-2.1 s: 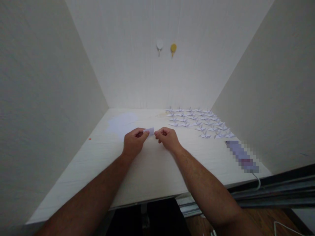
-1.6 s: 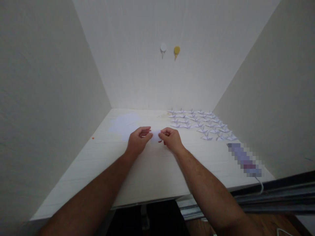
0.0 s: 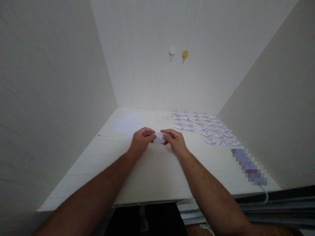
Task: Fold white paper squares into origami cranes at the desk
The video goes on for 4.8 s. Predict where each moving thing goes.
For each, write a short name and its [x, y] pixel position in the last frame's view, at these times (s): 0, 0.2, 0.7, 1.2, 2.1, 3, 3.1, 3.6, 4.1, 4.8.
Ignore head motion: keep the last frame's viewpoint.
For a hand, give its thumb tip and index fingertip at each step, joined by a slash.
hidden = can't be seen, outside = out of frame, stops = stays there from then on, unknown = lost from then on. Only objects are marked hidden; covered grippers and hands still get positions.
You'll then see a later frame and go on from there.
right hand: [163, 136]/[160, 134] [162, 135]/[162, 137] [162, 136]/[161, 139] [161, 137]/[162, 141] [159, 139]/[161, 142] [160, 140]/[162, 143] [159, 140]/[161, 143] [160, 139]/[161, 140] [161, 140]/[163, 143] [162, 139]/[164, 142]

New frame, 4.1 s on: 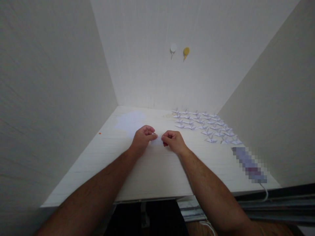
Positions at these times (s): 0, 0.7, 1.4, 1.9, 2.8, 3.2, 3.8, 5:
left hand: [158, 136]/[154, 132] [159, 137]/[156, 133] [160, 138]/[157, 140] [159, 138]/[155, 138] [160, 142]/[158, 143] [160, 138]/[157, 139] [160, 138]/[157, 139] [159, 136]/[155, 138]

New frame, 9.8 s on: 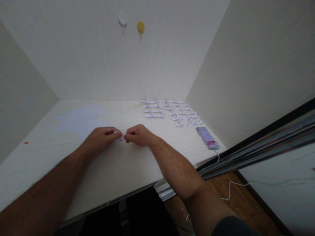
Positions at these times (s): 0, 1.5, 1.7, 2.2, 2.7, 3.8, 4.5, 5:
small folded white paper: [121, 136] [124, 132] [124, 131] [123, 130] [122, 132] [123, 131] [123, 133] [121, 134]
left hand: [123, 134]/[121, 138] [122, 132]/[121, 132] [122, 133]/[121, 131] [122, 133]/[120, 130] [124, 134]/[120, 133] [125, 133]/[122, 134] [122, 133]/[121, 130] [120, 132]/[118, 130]
right hand: [125, 138]/[128, 142] [127, 127]/[130, 127] [126, 128]/[132, 125] [125, 131]/[128, 129] [126, 134]/[126, 131] [123, 132]/[125, 130] stops

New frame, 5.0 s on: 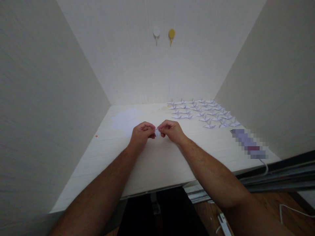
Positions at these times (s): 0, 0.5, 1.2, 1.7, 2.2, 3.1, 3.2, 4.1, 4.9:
right hand: [159, 130]/[160, 129] [160, 127]/[160, 125] [158, 128]/[159, 127] [159, 128]/[160, 127] [158, 128]/[159, 127] [157, 128]/[158, 128] [157, 128]/[158, 128] [156, 128]/[157, 129] [156, 128]/[157, 123]

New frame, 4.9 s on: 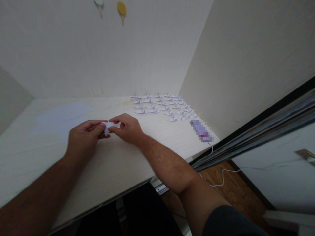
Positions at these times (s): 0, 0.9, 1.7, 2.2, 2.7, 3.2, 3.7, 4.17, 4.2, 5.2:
right hand: [108, 128]/[109, 122] [116, 124]/[113, 125] [109, 128]/[111, 124] [104, 132]/[110, 129] [109, 129]/[111, 127] [109, 128]/[111, 127] [111, 130]/[113, 129] [114, 129]/[115, 128] [114, 129]/[115, 128] [122, 121]/[122, 119]

